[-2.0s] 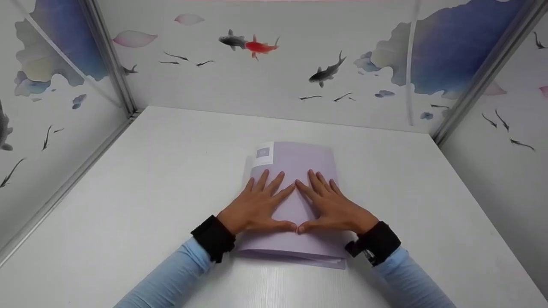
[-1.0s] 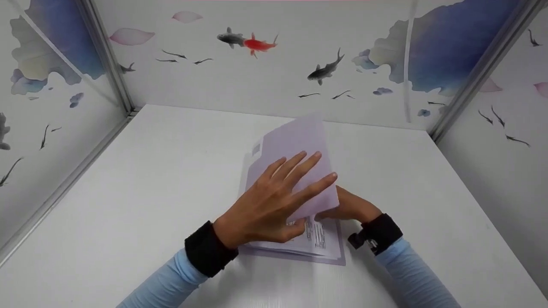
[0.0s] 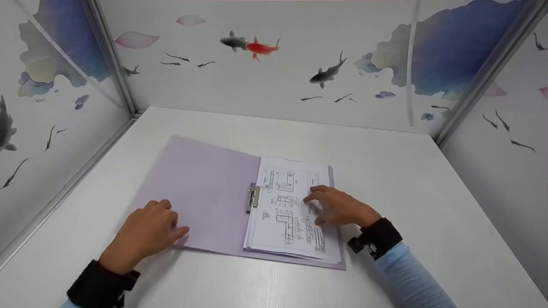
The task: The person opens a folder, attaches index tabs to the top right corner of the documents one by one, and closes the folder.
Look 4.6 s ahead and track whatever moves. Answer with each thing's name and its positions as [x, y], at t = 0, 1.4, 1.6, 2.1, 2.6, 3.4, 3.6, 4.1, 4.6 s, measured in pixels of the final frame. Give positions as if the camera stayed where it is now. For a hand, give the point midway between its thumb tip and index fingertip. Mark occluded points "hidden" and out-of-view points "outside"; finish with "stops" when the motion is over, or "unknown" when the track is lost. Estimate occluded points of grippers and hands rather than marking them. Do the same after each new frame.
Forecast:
light green index tab: hidden hidden hidden hidden [368, 214] [345, 187] [336, 176] [325, 168] [325, 169]
left hand: [185, 232] [347, 237] [350, 240] [351, 241] [349, 242] [334, 231] [321, 231] stops
right hand: [314, 213] [357, 215] [359, 215] [365, 215] [383, 209] [348, 184] [340, 174] [327, 165] [327, 165]

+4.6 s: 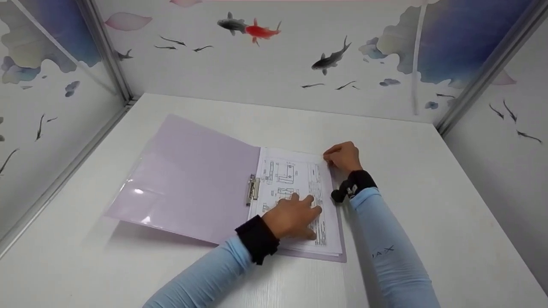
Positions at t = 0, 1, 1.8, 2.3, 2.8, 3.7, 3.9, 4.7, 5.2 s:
technical drawing sheet: [291, 192] [291, 192] [291, 192] [292, 195] [291, 185] [237, 180] [235, 182] [220, 181] [220, 181]
light green index tab: [326, 160] hidden [215, 125] stops
left hand: [320, 224] [320, 225] [316, 223] [304, 240] [285, 220] [206, 221] [205, 223] [291, 227] [318, 236]
right hand: [328, 156] [333, 156] [322, 217] [320, 224] [334, 191] [320, 225] [319, 225] [320, 224] [356, 204]

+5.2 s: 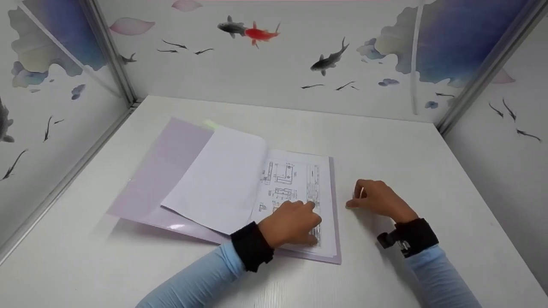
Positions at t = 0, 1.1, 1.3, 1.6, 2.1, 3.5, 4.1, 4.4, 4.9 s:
light green index tab: hidden [347, 209] [349, 209] [352, 207] [374, 198] [325, 160] [325, 160] [325, 160] hidden
left hand: [316, 234] [341, 228] [340, 228] [340, 228] [341, 226] [324, 226] stops
right hand: [354, 202] [352, 204] [355, 206] [365, 204] [379, 197] [327, 157] stops

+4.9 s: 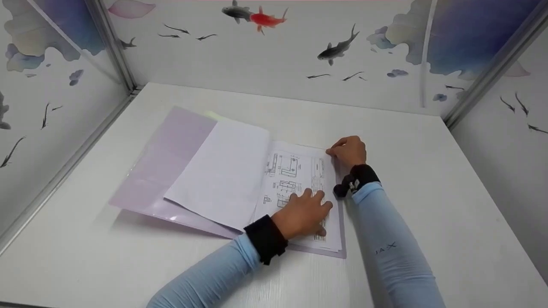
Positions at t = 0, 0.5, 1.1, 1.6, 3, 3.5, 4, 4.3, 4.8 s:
technical drawing sheet: [298, 187] [298, 187] [298, 187] [298, 187] [294, 188] [300, 185] [285, 174] [262, 162] [235, 173]
left hand: [329, 222] [329, 221] [328, 222] [328, 222] [294, 234] [289, 219] [264, 212] [236, 213] [215, 218]
right hand: [334, 151] [334, 152] [336, 152] [341, 150] [320, 207] [343, 195] [328, 214] stops

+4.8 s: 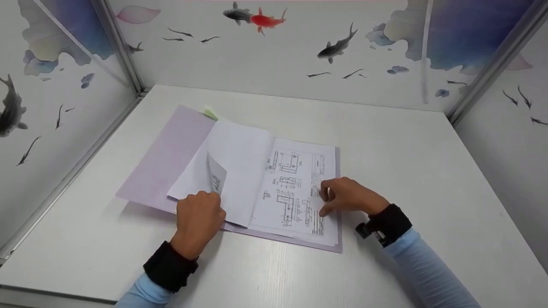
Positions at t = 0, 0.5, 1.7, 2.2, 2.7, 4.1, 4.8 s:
light green index tab: hidden hidden hidden hidden [361, 192] [381, 181] [342, 156]
left hand: [216, 211] [234, 208] [310, 219] [346, 209] [346, 210] [350, 209] [326, 216]
right hand: [326, 208] [326, 210] [359, 200] [360, 197] [361, 193] [384, 181] [345, 152]

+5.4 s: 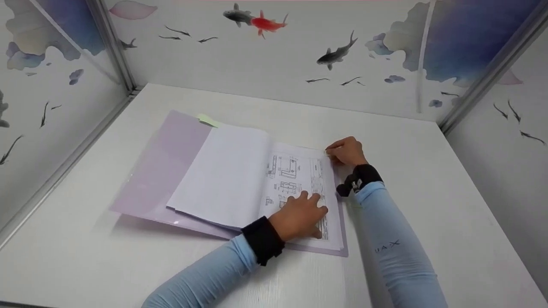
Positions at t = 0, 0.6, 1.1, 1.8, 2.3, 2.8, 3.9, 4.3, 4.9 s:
technical drawing sheet: [299, 187] [299, 187] [299, 187] [299, 187] [299, 187] [299, 187] [299, 184] [298, 182] [257, 165]
light green index tab: [328, 153] hidden hidden hidden hidden [341, 155] stops
left hand: [325, 226] [324, 226] [324, 227] [325, 227] [325, 224] [322, 225] [292, 217] [284, 213] [235, 211]
right hand: [330, 152] [335, 151] [336, 150] [336, 153] [331, 178] [322, 221] [345, 190] [322, 211] [322, 212]

